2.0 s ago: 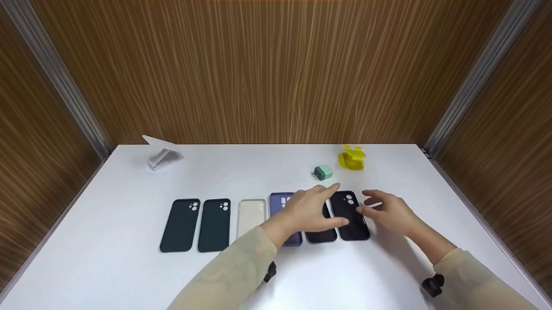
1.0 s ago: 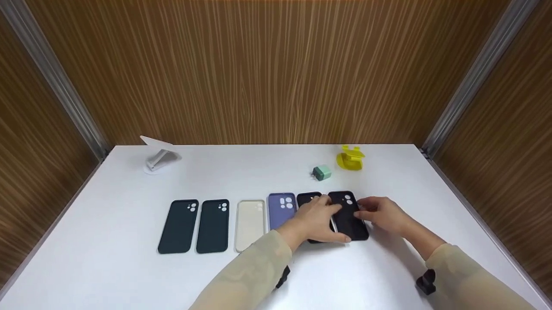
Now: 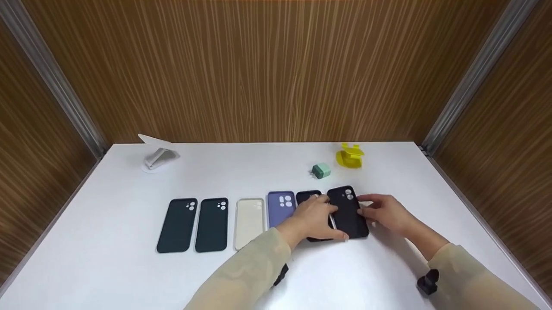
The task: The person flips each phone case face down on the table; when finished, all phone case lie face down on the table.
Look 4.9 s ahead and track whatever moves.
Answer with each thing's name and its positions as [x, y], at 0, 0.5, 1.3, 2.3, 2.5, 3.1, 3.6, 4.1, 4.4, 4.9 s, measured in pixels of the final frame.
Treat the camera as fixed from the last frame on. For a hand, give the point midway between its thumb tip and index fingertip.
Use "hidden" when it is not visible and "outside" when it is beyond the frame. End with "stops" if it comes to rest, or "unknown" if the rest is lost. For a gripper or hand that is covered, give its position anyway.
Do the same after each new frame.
left hand: [347, 219] [351, 213] [359, 208] [350, 197] [350, 196] [351, 196] [347, 195] [345, 193] [344, 194] [342, 199]
right hand: [362, 203] [362, 199] [362, 196] [354, 196] [353, 196] [350, 199] [352, 199] [358, 196] stops

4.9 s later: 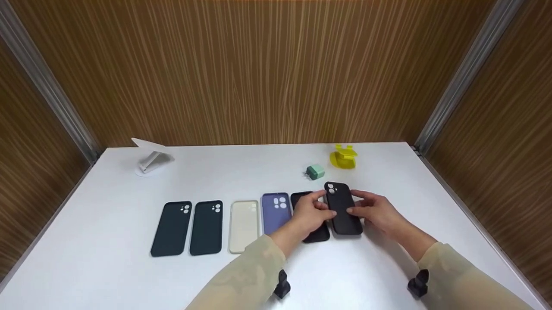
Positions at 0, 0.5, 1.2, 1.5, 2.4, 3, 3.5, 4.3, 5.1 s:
left hand: [335, 199] [336, 203] [336, 205] [336, 205] [338, 210] [339, 208] [325, 194] [302, 205] [302, 212]
right hand: [353, 197] [353, 199] [354, 202] [354, 203] [354, 204] [355, 205] [357, 199] [329, 201] [325, 210]

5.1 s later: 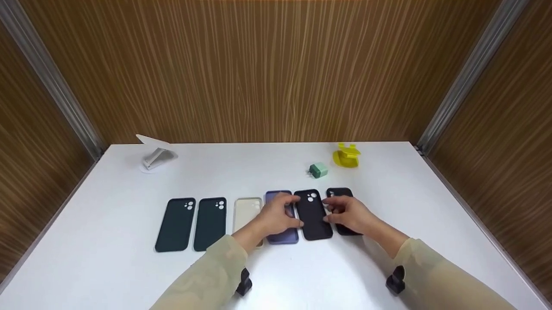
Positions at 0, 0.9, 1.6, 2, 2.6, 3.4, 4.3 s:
left hand: [305, 209] [306, 214] [307, 213] [308, 212] [308, 210] [320, 209] [319, 212]

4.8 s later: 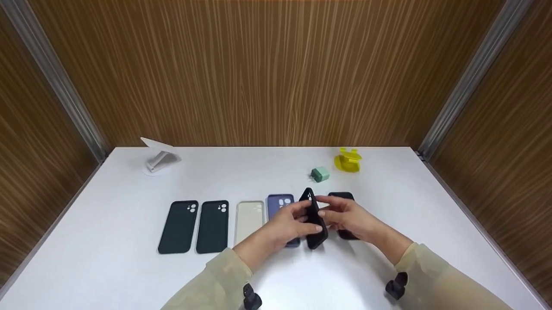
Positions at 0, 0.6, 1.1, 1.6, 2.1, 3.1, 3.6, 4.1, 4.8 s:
left hand: [321, 213] [322, 211] [321, 210] [320, 210] [318, 206] [311, 203] [310, 205] stops
right hand: [322, 204] [320, 204] [320, 205] [320, 204] [323, 206] [332, 199] [332, 201] [332, 203] [330, 205]

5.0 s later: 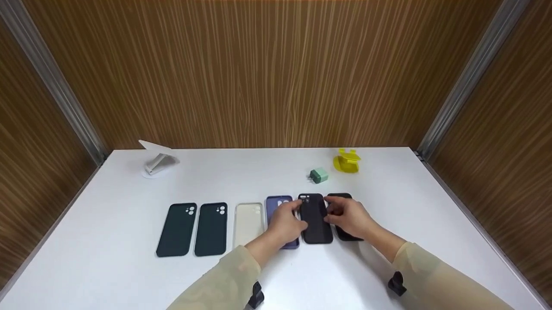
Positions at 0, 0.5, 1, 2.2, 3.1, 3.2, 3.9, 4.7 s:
left hand: [308, 210] [293, 198] [274, 202] [276, 213] [277, 216] [276, 215] [277, 211] [279, 208]
right hand: [330, 206] [327, 202] [307, 204] [297, 212] stops

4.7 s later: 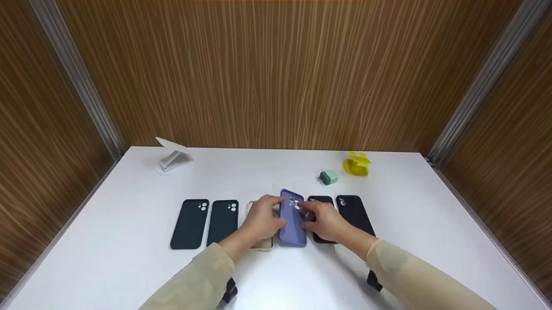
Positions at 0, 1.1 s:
right hand: [305, 212] [308, 201]

